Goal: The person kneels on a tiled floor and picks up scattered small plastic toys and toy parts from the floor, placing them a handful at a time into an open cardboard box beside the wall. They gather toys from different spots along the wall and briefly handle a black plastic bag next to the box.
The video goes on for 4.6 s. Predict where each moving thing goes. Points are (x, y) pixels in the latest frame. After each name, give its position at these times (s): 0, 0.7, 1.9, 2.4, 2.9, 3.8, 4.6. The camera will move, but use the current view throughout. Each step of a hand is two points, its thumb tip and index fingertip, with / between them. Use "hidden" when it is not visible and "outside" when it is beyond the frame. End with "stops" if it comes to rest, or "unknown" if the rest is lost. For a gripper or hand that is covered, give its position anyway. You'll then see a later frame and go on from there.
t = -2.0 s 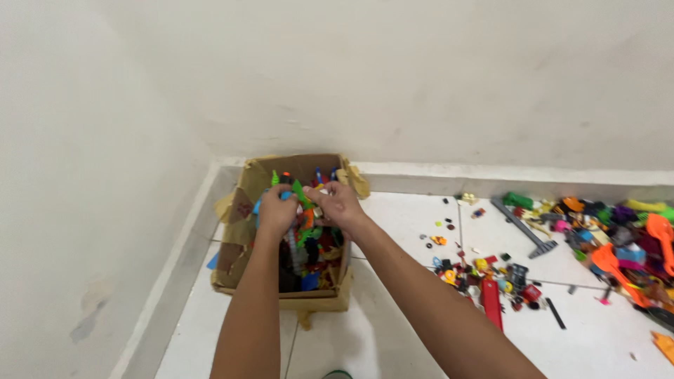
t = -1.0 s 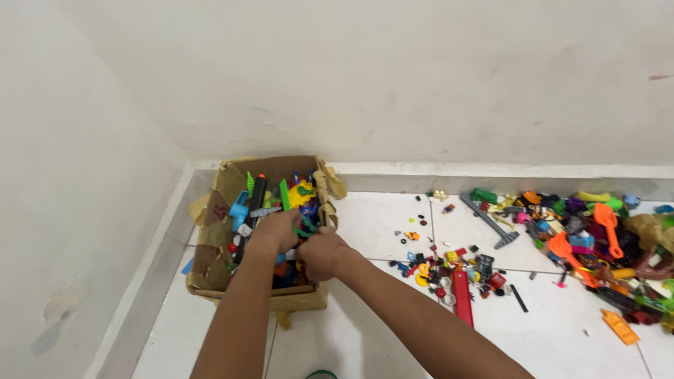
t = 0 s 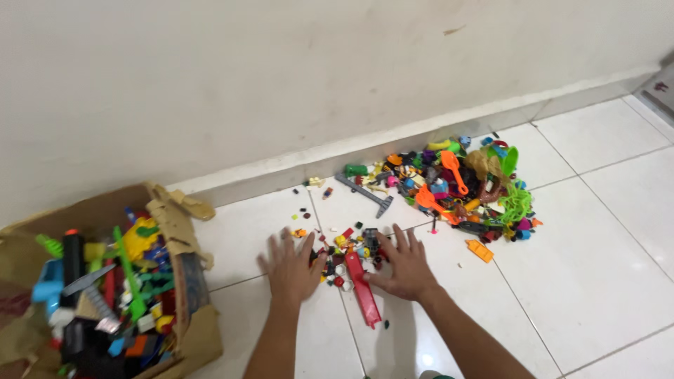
open cardboard box: (105, 295) (105, 295) (105, 295) (105, 295) (105, 295) (130, 278) (177, 281)
handful of small toy bricks: (345, 256) (336, 244) (312, 205) (83, 170) (56, 265) hidden hidden
left hand: (325, 256)/(311, 234) (343, 258)/(324, 228) (301, 205)/(284, 202) (55, 152)/(41, 170) (49, 260)/(27, 251) (27, 273)/outside (93, 231)/(88, 222)
right hand: (366, 280)/(379, 233) (340, 258)/(335, 229) (323, 208)/(331, 196) (95, 173)/(105, 176) (64, 251)/(51, 219) (183, 252)/(174, 241) (229, 290)/(234, 277)

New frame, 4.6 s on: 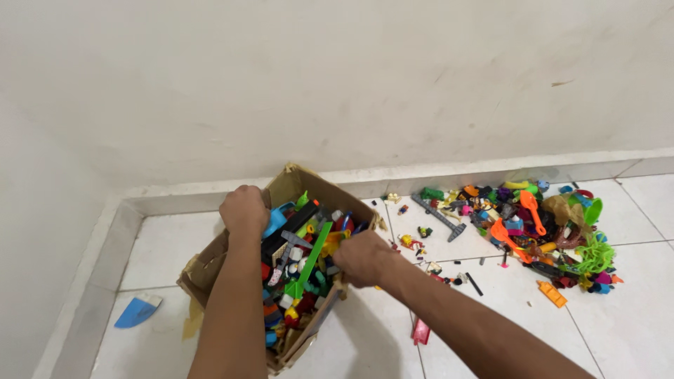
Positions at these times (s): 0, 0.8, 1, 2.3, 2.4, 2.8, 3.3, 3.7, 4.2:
open cardboard box: (279, 268) (274, 228) (273, 230) (281, 235) stops
long red plastic piece: (421, 330) (421, 330) (421, 330) (421, 330) (421, 330) (464, 265) (459, 253) (453, 230) (448, 230)
left hand: (258, 210)/(255, 203) (300, 187)/(307, 180) (302, 192)/(303, 185) outside/(482, 352) outside/(502, 377) (480, 306)/(483, 284) (460, 281)/(442, 244) (441, 234)/(430, 211) (437, 225)/(421, 208)
right hand: (354, 278)/(358, 270) (298, 260)/(298, 262) (289, 270)/(301, 263) (479, 297)/(484, 284) (484, 295)/(489, 281) (486, 289)/(493, 277) (454, 271)/(468, 244) (451, 240)/(463, 217) (444, 229)/(464, 200)

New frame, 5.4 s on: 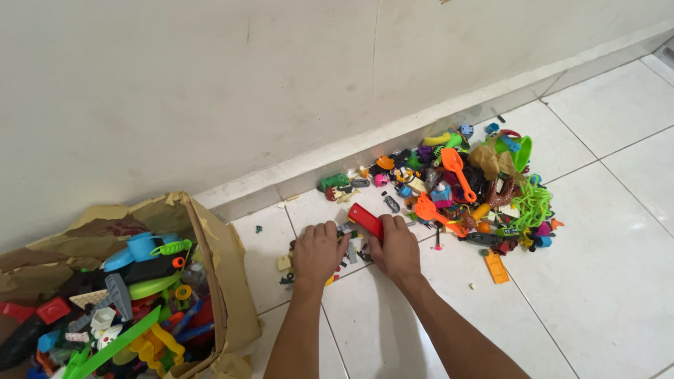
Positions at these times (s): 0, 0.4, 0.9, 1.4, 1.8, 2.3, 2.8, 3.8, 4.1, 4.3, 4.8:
black plastic bag: hidden hidden hidden hidden hidden hidden hidden (501, 162) (501, 162) (495, 145) (476, 138)
long red plastic piece: (366, 221) (375, 198) (247, 95) (166, 203) (178, 248) (212, 251) (212, 251) hidden hidden hidden hidden
gray T-shaped plastic piece: (350, 228) (353, 208) (216, 147) (148, 207) (155, 209) (151, 246) stops
bunch of toys with green cord and brown wrapper: (508, 187) (508, 187) (508, 187) (508, 187) (508, 187) (508, 187) (508, 187) (508, 187) (511, 176) (495, 181) (473, 177)
orange toy shovel with small toys: (456, 171) (456, 171) (456, 171) (456, 171) (456, 171) (456, 171) (456, 171) (456, 171) (456, 171) (461, 152) (437, 155)
green toy bucket: (517, 152) (517, 152) (517, 152) (517, 152) (517, 152) (517, 152) (517, 152) (517, 152) (524, 143) (526, 150) (497, 141)
left hand: (348, 234)/(331, 235) (349, 220)/(332, 220) (183, 182)/(160, 178) (90, 266)/(86, 268) (85, 262)/(91, 252) (167, 261)/(162, 242) (314, 220)/(310, 204) (441, 169)/(399, 163) (468, 143)/(418, 140) (486, 157)/(439, 150) (461, 158)/(452, 161)
right hand: (373, 237)/(381, 220) (369, 216)/(378, 209) (186, 142)/(200, 132) (103, 236)/(126, 230) (121, 229)/(140, 226) (273, 229)/(278, 223) (411, 203)/(415, 190) (547, 149)/(567, 160) (530, 154)/(542, 174) (494, 157)/(508, 169) (474, 167)/(470, 167)

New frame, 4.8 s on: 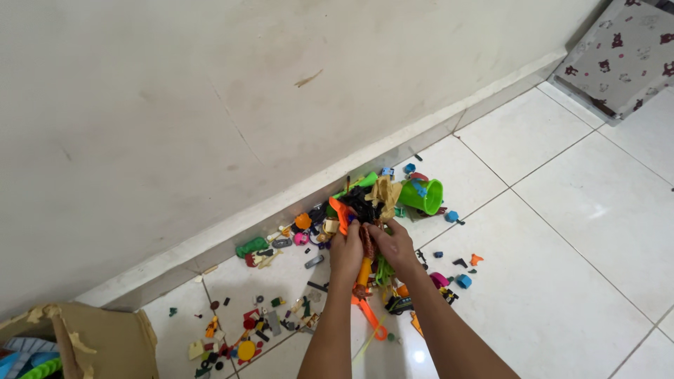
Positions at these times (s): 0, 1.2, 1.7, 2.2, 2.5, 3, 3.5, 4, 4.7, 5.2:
black plastic bag: (360, 202) outside outside outside outside outside outside outside outside outside
bunch of toys with green cord and brown wrapper: (371, 237) (123, 245) outside outside outside stops
orange toy shovel with small toys: (339, 214) (305, 217) stops
left hand: (355, 219)/(354, 219) outside/(36, 218) outside outside outside outside outside outside outside outside
right hand: (370, 226)/(371, 223) (57, 229)/(63, 232) outside outside outside outside outside outside outside outside

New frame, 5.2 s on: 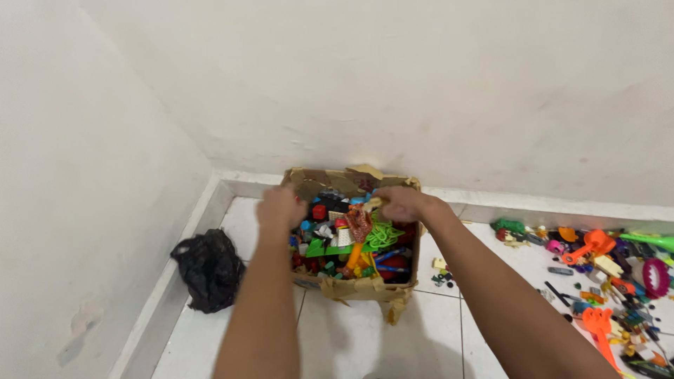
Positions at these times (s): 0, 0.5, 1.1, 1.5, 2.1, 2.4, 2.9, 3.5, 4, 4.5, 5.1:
orange toy shovel with small toys: (593, 245) (593, 245) (593, 245) (593, 245) (593, 245) (593, 245) (603, 267) (608, 261) (551, 196) (412, 170) (326, 193)
left hand: (306, 204)/(291, 193) (346, 193)/(325, 208) (400, 183)/(382, 185) (529, 221)/(504, 215) (535, 240)/(488, 234) (558, 241)/(516, 243) (585, 251)/(571, 256) (589, 241)/(580, 243) (534, 175)/(532, 181) (393, 152)/(409, 159) (311, 182)/(317, 193)
right hand: (384, 217)/(373, 194) (370, 209)/(379, 200) (434, 181)/(431, 176) (630, 229)/(628, 229) (673, 283)/outside (628, 264)/(662, 262) (608, 264)/(620, 266) (630, 252)/(620, 248) (570, 188)/(564, 185) (421, 160)/(420, 157) (325, 183)/(327, 186)

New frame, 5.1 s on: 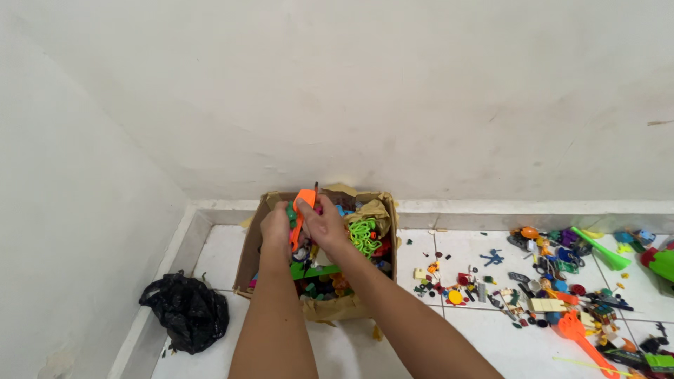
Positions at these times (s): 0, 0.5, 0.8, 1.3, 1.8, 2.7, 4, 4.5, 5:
open cardboard box: (318, 253) (318, 253) (318, 253) (296, 254) (298, 259) (281, 276) (287, 271) (304, 262) (329, 259)
orange toy shovel with small toys: (302, 211) (295, 216) (291, 219) (285, 224) stops
yellowish tape scrap: hidden hidden hidden (403, 239) (403, 239) (403, 239) (403, 239) (403, 239) (478, 262)
left hand: (286, 201)/(294, 211) (282, 205)/(277, 213) (312, 195)/(299, 196) (353, 194)/(342, 191) (372, 193)/(367, 192) (377, 220)/(370, 224) (377, 230)/(366, 222) (381, 220)/(373, 219) (449, 225)/(445, 214)
right hand: (299, 201)/(302, 204) (307, 201)/(320, 193) (375, 196)/(400, 181) (392, 204)/(383, 208) (418, 261)/(401, 243) (401, 217)/(392, 211) (449, 252)/(440, 239) (497, 245)/(496, 240) (481, 282)/(481, 273)

